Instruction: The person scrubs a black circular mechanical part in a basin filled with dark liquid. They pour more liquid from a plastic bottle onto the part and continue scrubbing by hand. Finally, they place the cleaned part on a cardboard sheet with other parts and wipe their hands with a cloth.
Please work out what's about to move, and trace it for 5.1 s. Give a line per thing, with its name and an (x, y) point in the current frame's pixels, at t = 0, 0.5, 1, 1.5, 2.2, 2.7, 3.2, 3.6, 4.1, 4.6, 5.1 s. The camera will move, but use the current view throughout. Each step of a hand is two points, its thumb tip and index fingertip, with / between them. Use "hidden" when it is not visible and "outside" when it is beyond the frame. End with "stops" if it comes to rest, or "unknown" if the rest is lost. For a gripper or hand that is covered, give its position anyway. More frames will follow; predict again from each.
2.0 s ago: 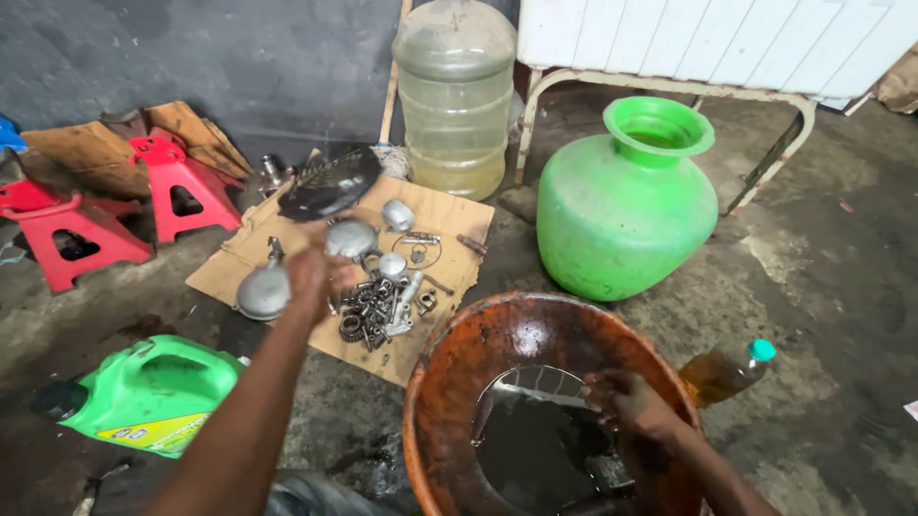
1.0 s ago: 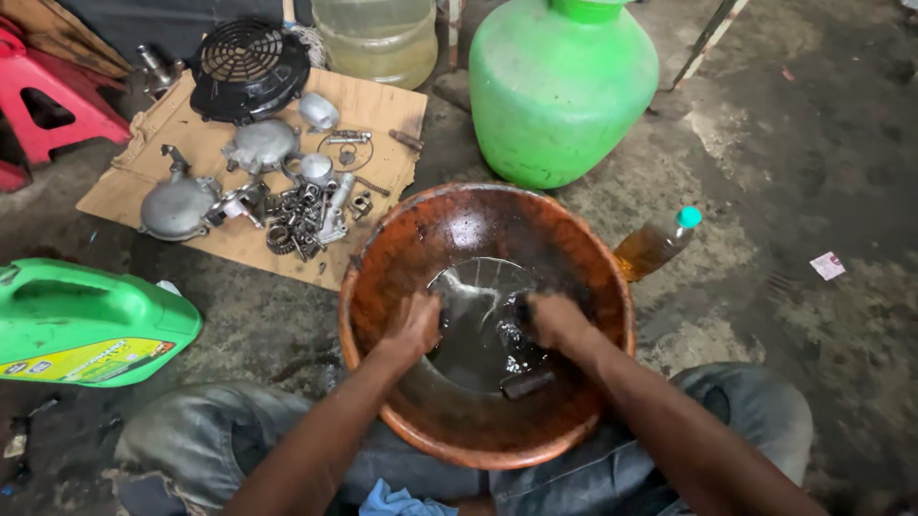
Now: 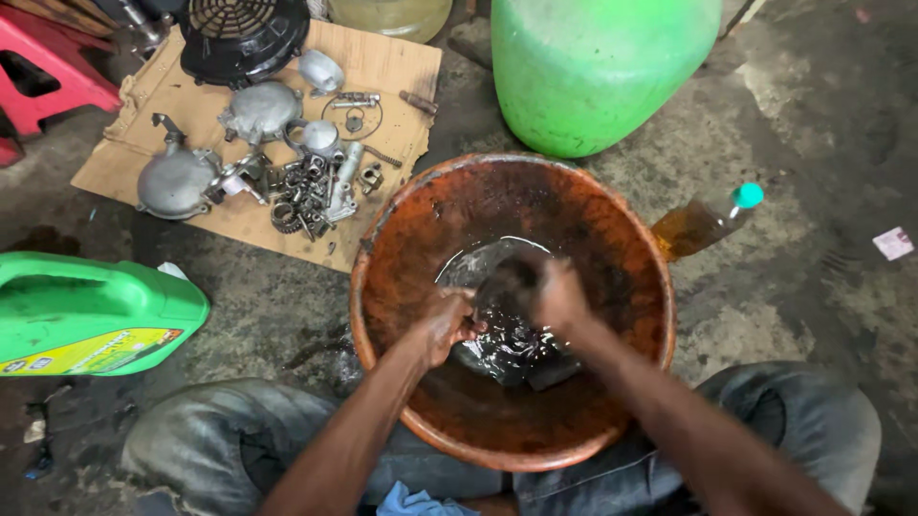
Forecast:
left hand: (467, 302)/(474, 294) (511, 311)/(501, 262) (484, 347)/(490, 285) (469, 345)/(468, 320) (481, 330)/(491, 279) (458, 319)/(459, 322) (492, 315)/(485, 272) (487, 333)/(490, 269) (466, 356)/(459, 334) (486, 351)/(487, 272) (484, 332)/(501, 258)
right hand: (507, 278)/(502, 261) (558, 311)/(557, 282) (538, 334)/(535, 327) (532, 345)/(528, 322) (550, 324)/(540, 319) (542, 314)/(532, 303) (505, 302)/(509, 259) (531, 319)/(511, 265) (542, 345)/(539, 332) (515, 344)/(534, 271) (529, 328)/(513, 256)

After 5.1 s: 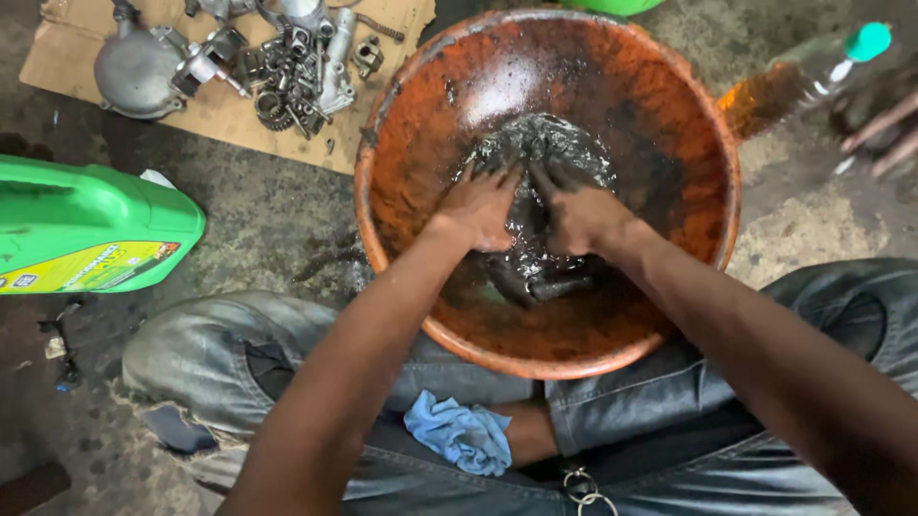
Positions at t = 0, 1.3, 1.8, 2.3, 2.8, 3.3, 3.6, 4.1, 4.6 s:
blue cloth: (459, 433) (459, 433) (459, 433) (459, 433) (459, 433) (459, 433) (534, 165) (587, 74) (532, 105)
left hand: (502, 236)/(521, 154) (493, 185)/(503, 162) (488, 197)/(506, 165) (503, 192)/(501, 176) (502, 177)/(499, 153) (500, 176)/(493, 165) (449, 112)/(506, 130) (416, 97)/(515, 90) (532, 87)/(520, 70)
right hand: (550, 232)/(534, 151) (545, 217)/(530, 182) (630, 179)/(613, 162) (778, 147)/(817, 147) (570, 162)/(578, 140) (496, 410)/(489, 397) (572, 174)/(571, 138) (551, 90)/(569, 49) (551, 96)/(518, 111)

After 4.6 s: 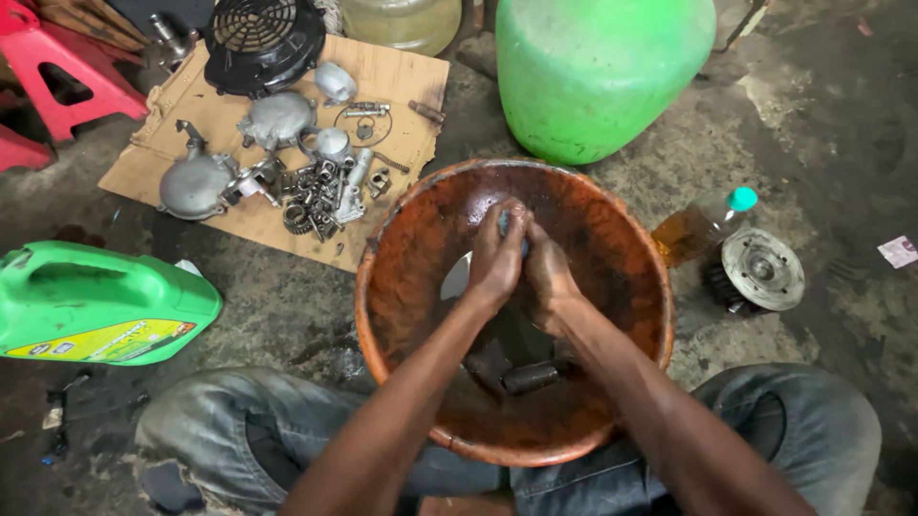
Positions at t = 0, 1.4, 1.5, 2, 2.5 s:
blue cloth: (512, 229) (531, 280) (518, 251) (483, 245) (434, 267)
left hand: (515, 212)/(506, 197) (524, 212)/(526, 223) (499, 215)/(522, 226) (459, 206)/(501, 226) (478, 222)/(510, 232)
right hand: (531, 220)/(504, 229) (541, 193)/(517, 225) (544, 204)/(549, 191) (503, 287)/(492, 255) (440, 294)/(435, 266)

